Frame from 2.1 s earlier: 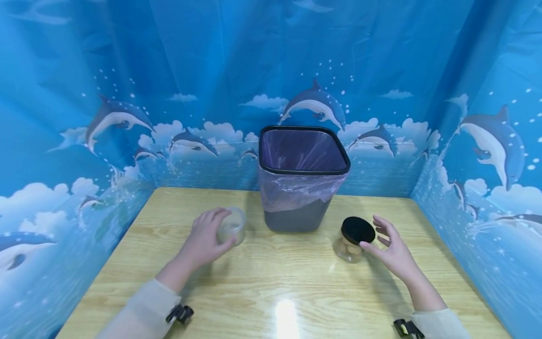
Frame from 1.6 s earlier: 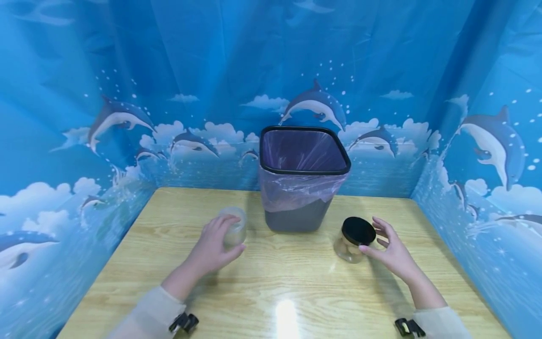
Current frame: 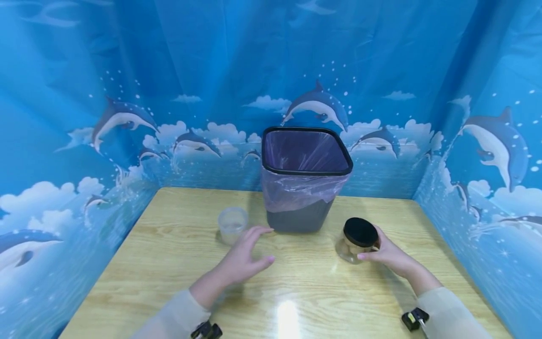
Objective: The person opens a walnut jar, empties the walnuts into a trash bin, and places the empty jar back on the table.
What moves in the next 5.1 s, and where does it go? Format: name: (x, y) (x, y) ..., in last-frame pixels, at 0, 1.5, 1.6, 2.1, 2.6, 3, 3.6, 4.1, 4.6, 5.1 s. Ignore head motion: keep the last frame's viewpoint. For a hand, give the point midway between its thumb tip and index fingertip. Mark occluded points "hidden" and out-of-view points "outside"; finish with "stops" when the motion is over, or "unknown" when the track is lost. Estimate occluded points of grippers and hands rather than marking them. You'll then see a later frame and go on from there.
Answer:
clear jar of walnuts: (356, 245) (359, 249) (359, 249) (359, 249) (356, 251) (352, 251) (346, 254) (340, 257) (336, 257) (335, 255)
black jar lid: (361, 232) (367, 232) (367, 232) (366, 232) (361, 233) (357, 234) (348, 236) (340, 239) (333, 241) (328, 243)
left hand: (272, 244) (286, 245) (287, 245) (293, 244) (299, 243) (302, 241) (307, 237) (312, 234) (321, 237) (323, 240)
right hand: (362, 238) (366, 238) (367, 238) (365, 238) (360, 239) (356, 240) (349, 242) (341, 245) (335, 247) (330, 249)

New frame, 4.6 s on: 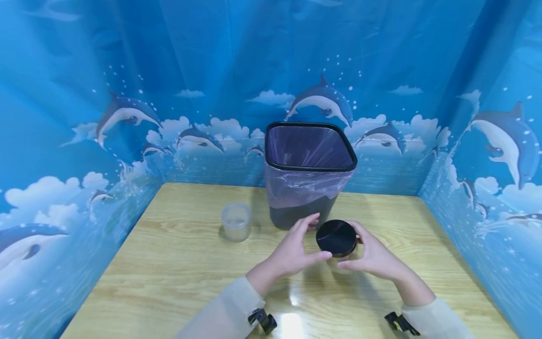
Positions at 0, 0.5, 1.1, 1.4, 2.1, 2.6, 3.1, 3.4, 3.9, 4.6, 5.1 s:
clear jar of walnuts: (339, 253) (338, 251) (336, 248) (336, 247) (331, 243) stops
black jar lid: (336, 237) (331, 240) (325, 240) (323, 241) (315, 239) (311, 235) (309, 232) (308, 233) (307, 235) (306, 239) (306, 241)
left hand: (324, 233) (326, 236) (326, 238) (325, 240) (320, 240) (314, 235) (311, 233) (309, 232) (306, 235) (308, 240) (307, 241)
right hand: (339, 243) (334, 245) (328, 246) (327, 247) (324, 243) (330, 242) (329, 241) (329, 242) (327, 243) stops

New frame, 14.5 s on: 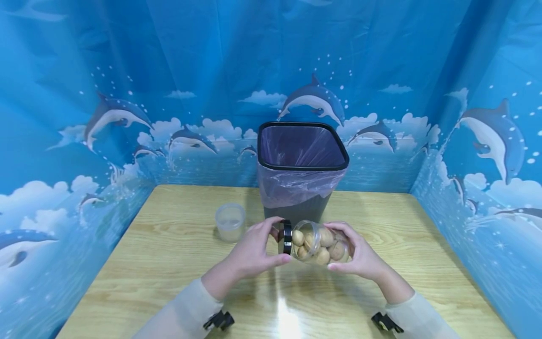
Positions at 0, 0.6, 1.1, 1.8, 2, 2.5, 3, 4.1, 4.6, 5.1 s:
black jar lid: (285, 238) (279, 243) (275, 250) (269, 256) (268, 257) (267, 259) (264, 259) (267, 264) stops
left hand: (287, 236) (280, 242) (276, 250) (270, 255) (270, 256) (269, 259) (265, 259) (264, 265) stops

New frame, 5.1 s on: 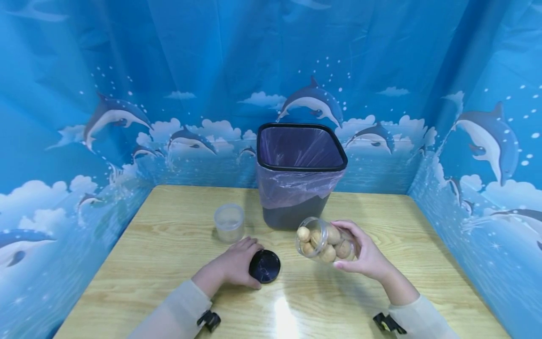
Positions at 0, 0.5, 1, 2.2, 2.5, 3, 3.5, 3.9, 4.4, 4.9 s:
clear jar of walnuts: (326, 241) (327, 241) (327, 241) (331, 238) (333, 236) (336, 233) (341, 230) (343, 226) (346, 223) (347, 221)
left hand: (262, 267) (263, 266) (262, 264) (265, 249) (265, 239) (263, 225) (264, 212) (270, 197) (272, 180) (276, 167)
right hand: (333, 244) (334, 243) (335, 243) (339, 241) (341, 239) (345, 236) (350, 232) (353, 229) (356, 226) (357, 224)

